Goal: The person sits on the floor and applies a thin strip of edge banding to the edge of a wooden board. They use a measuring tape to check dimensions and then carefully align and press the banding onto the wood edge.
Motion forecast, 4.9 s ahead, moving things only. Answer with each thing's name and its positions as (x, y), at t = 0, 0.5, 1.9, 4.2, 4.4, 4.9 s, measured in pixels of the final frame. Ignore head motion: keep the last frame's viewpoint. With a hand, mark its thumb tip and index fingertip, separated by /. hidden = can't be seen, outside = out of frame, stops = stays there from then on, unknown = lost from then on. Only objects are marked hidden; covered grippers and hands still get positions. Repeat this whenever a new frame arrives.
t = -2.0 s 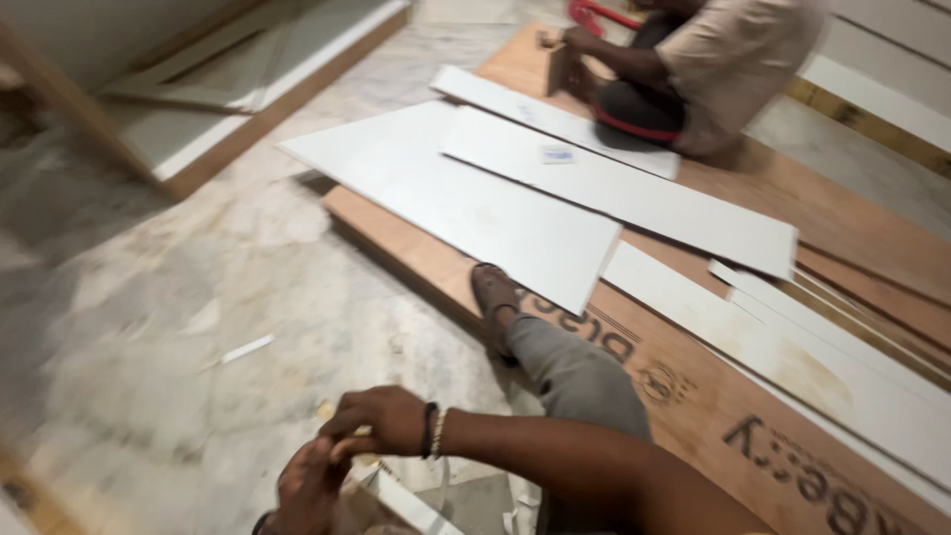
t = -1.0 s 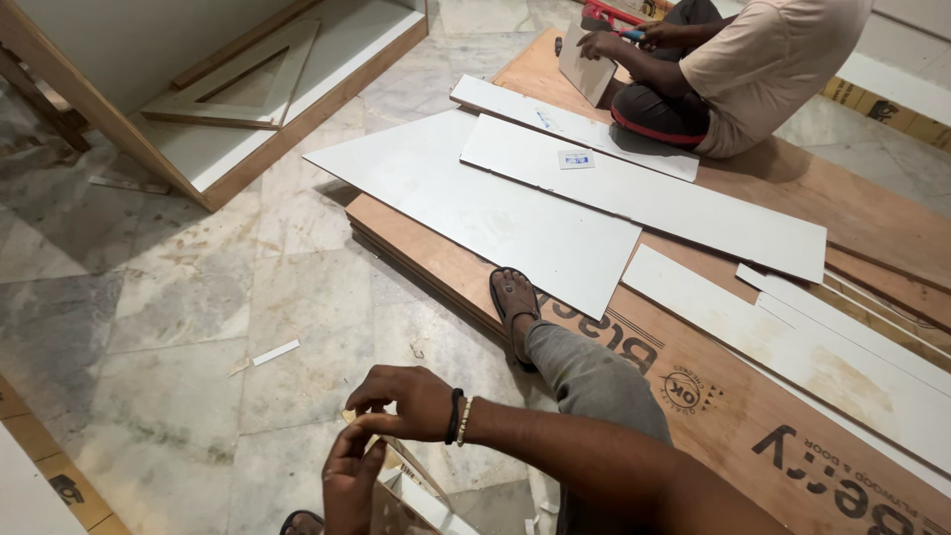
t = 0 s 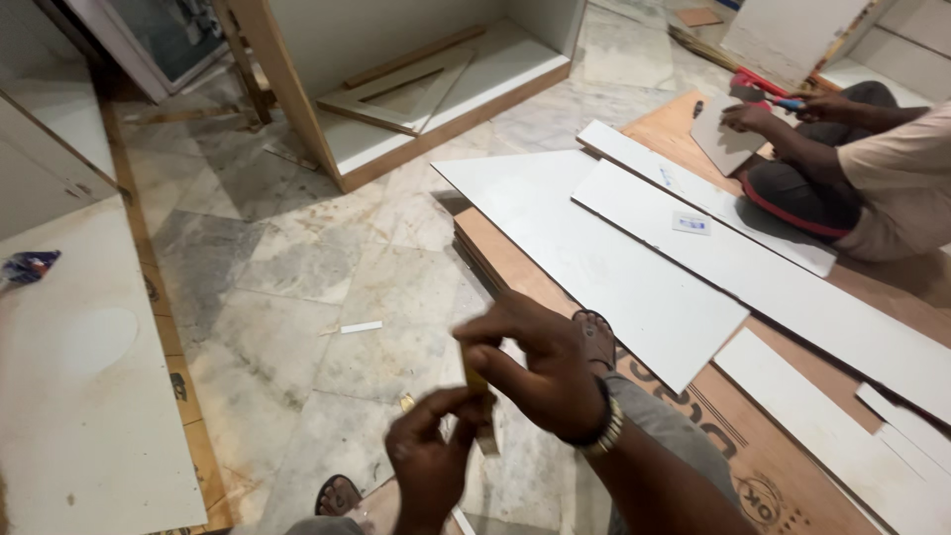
thin gold and white edge banding strip: (481, 409) (524, 407) (453, 453) hidden (471, 499) (452, 473)
left hand: (484, 411)/(481, 395) (526, 450)/(520, 438) (440, 411)/(452, 415) (363, 413)/(355, 404) (380, 428)/(372, 410) (412, 414)/(415, 393)
right hand: (477, 356)/(466, 337) (534, 358)/(512, 330) (460, 426)/(471, 421) (431, 398)/(423, 395) (414, 420)/(409, 417) (421, 422)/(411, 407)

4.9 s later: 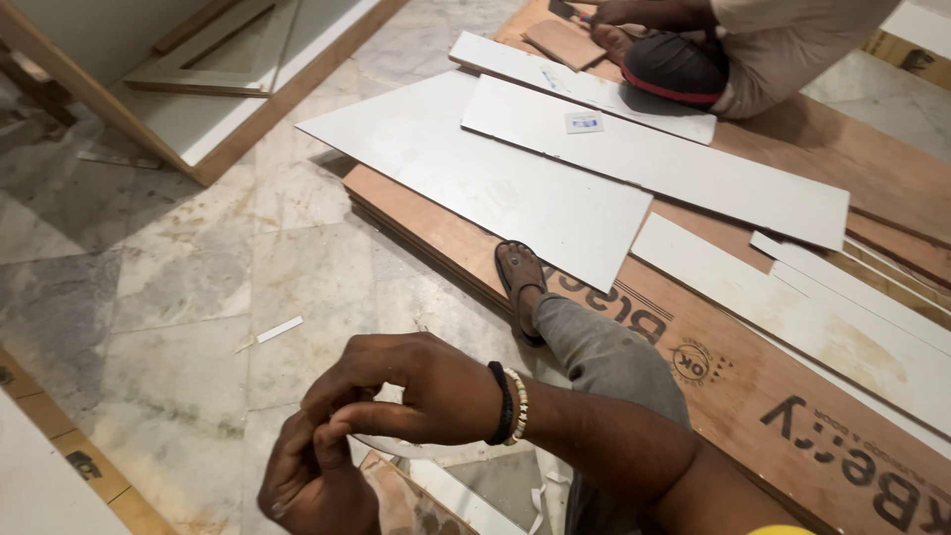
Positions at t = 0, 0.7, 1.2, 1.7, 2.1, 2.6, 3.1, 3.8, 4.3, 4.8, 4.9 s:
thin gold and white edge banding strip: (389, 464) (391, 474) (395, 479) (384, 430) (427, 394) (484, 397) (440, 379) (549, 294) (538, 300) (532, 286) (535, 292)
left hand: (335, 414)/(337, 389) (358, 420)/(370, 408) (342, 439)/(371, 413) (393, 438)/(394, 395) (440, 415)/(430, 382) (480, 414)/(466, 383) (446, 399)/(455, 385) (434, 374)/(436, 365) (461, 400)/(464, 395) (479, 397)/(480, 391) (484, 401)/(484, 397)
right hand: (338, 426)/(326, 411) (358, 438)/(351, 428) (357, 464)/(334, 438) (376, 456)/(358, 414) (448, 379)/(417, 341) (633, 355)/(575, 290) (455, 363)/(454, 348) (714, 217)/(707, 204) (642, 200)/(632, 192) (580, 215)/(574, 199) (587, 212)/(583, 197)

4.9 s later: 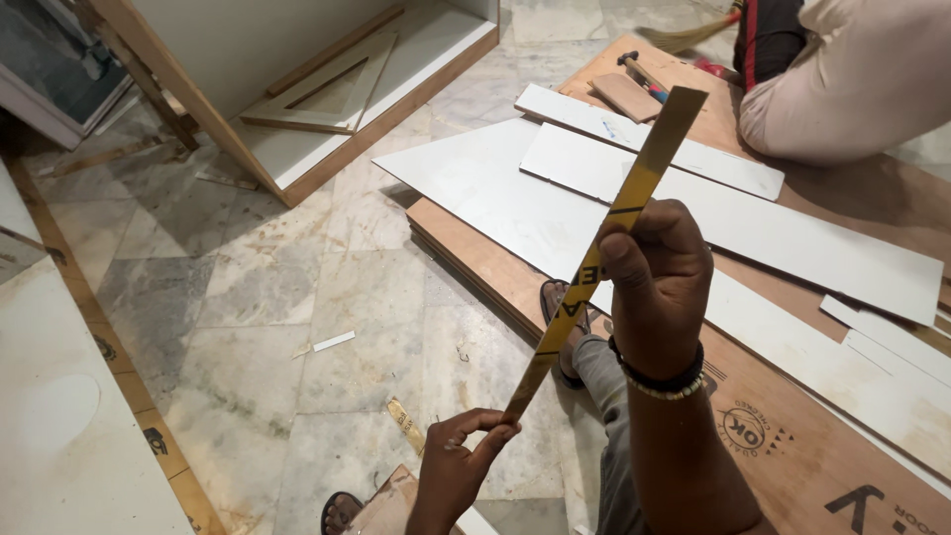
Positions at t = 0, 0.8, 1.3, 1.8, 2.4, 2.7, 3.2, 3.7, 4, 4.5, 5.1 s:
thin gold and white edge banding strip: (565, 320) (577, 318) (582, 323) (457, 292) (443, 324) (438, 338) (435, 352) (435, 346) (434, 344) (443, 351) (487, 368)
left hand: (512, 426)/(513, 423) (517, 428)/(514, 429) (520, 442)/(518, 440) (472, 408)/(473, 406) (470, 411)/(474, 411) (462, 408)/(464, 408) (455, 403)/(456, 406) (460, 408)/(459, 407) (461, 414)/(463, 414) (458, 414)/(462, 414) (499, 445)/(497, 448)
right hand: (611, 243)/(609, 230) (643, 234)/(646, 230) (645, 214)/(638, 203) (451, 325)/(456, 325) (447, 378)/(449, 377) (444, 384)/(448, 363) (600, 146)/(592, 139) (460, 370)/(460, 361) (444, 380)/(456, 382) (447, 382)/(459, 382) (481, 320)/(483, 319)

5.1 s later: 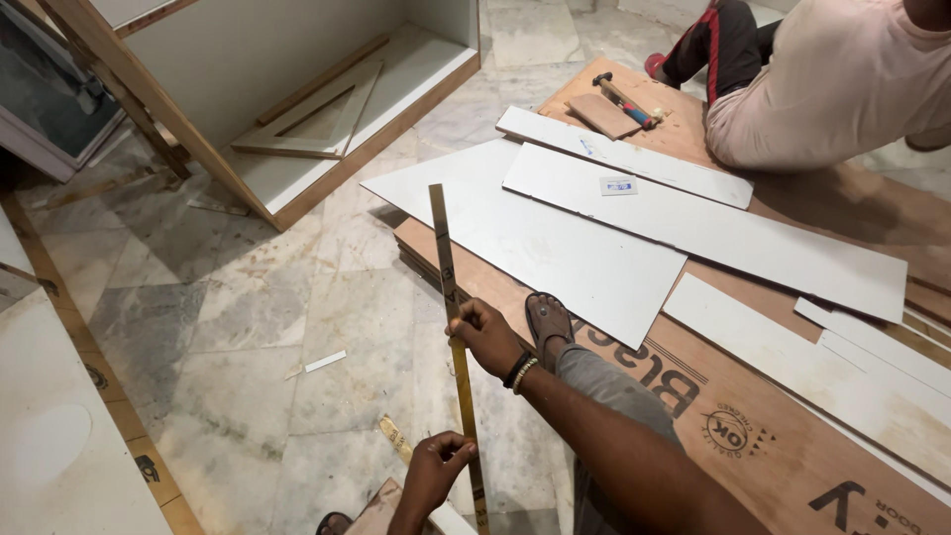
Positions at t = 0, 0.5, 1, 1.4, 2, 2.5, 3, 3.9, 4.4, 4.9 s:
thin gold and white edge banding strip: (461, 372) (501, 366) (496, 334) (497, 341) (454, 318) (452, 326) (448, 332) (448, 401) (435, 380) (418, 391)
left hand: (473, 448)/(471, 451) (505, 484)/(499, 490) (450, 320)/(436, 297) (474, 252)/(464, 225) (376, 260)/(367, 252) (394, 452)/(370, 456) (387, 466)/(387, 464) (356, 414)/(355, 404) (414, 378)/(397, 357) (419, 391)/(388, 375)
right hand: (454, 324)/(456, 323) (498, 275)/(495, 277) (490, 280)/(482, 306) (482, 292)/(468, 318) (453, 319)/(459, 334) (455, 333)/(464, 341) (451, 343)/(459, 351) (454, 408)/(456, 403) (448, 395)/(438, 389) (444, 403)/(435, 418)

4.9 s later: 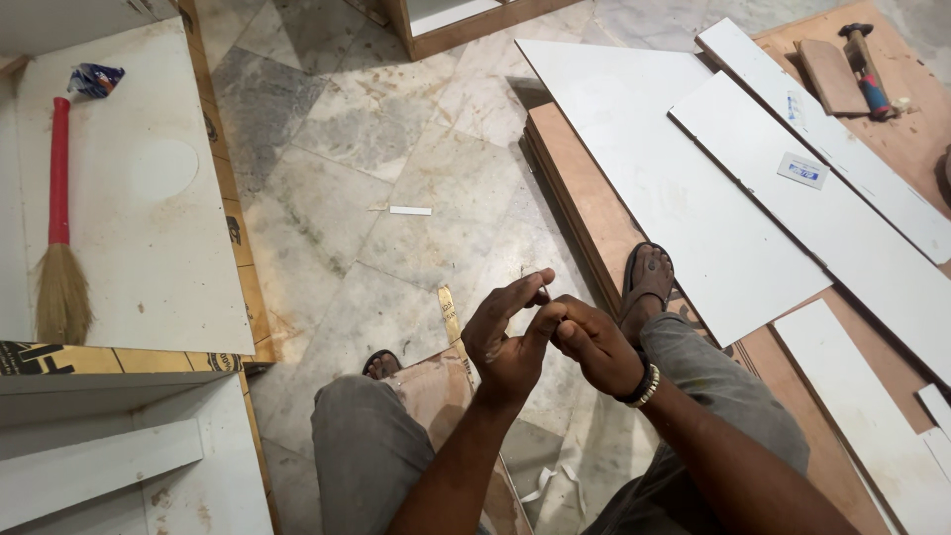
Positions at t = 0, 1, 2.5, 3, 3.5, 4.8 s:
thin gold and white edge banding strip: (550, 303) (559, 314) (533, 316) (564, 324) (639, 325) (642, 332)
left hand: (561, 308)/(537, 277) (539, 296)/(525, 286) (507, 302)/(510, 298) (537, 316)/(543, 304) (565, 345)/(557, 309) (540, 335)/(533, 304)
right hand: (568, 326)/(543, 333) (577, 316)/(541, 334) (533, 329)/(531, 322) (551, 330)/(559, 331) (596, 306)/(588, 293) (536, 352)/(542, 319)

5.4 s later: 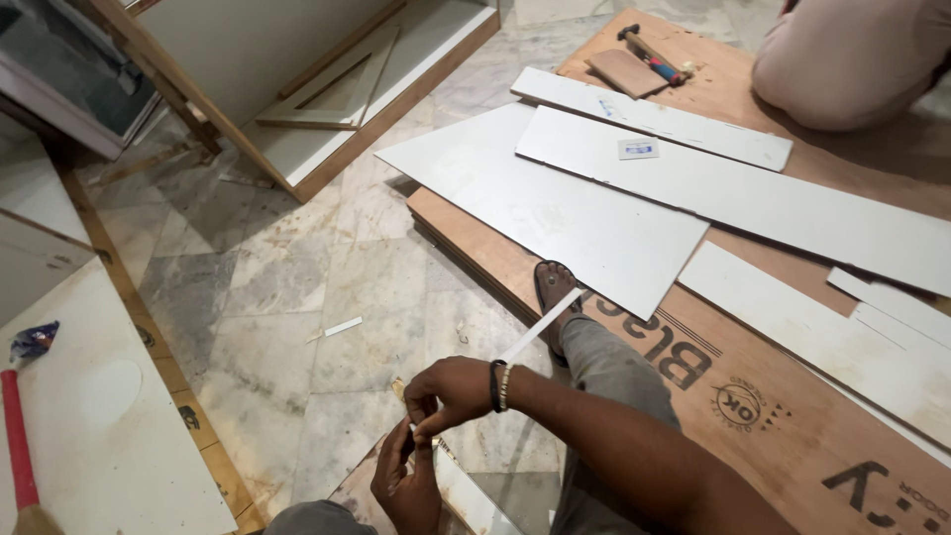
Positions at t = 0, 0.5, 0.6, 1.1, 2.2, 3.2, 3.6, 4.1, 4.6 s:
thin gold and white edge banding strip: (508, 354) (497, 366) (502, 353) (505, 325) (595, 324) (698, 362) (652, 360) (664, 386) (673, 369)
left hand: (423, 431)/(408, 418) (431, 415)/(415, 396) (433, 407)/(417, 386) (448, 345)/(434, 324) (526, 323)/(529, 318) (607, 313)/(610, 324) (626, 336)/(625, 344) (631, 346)/(632, 356) (604, 310)/(608, 306)
right hand: (420, 438)/(427, 421) (427, 404)/(430, 382) (428, 391)/(423, 368) (458, 350)/(453, 326) (567, 282)/(562, 273) (815, 399)/(818, 397) (745, 435)/(745, 433) (689, 414)/(713, 371) (655, 367)/(657, 363)

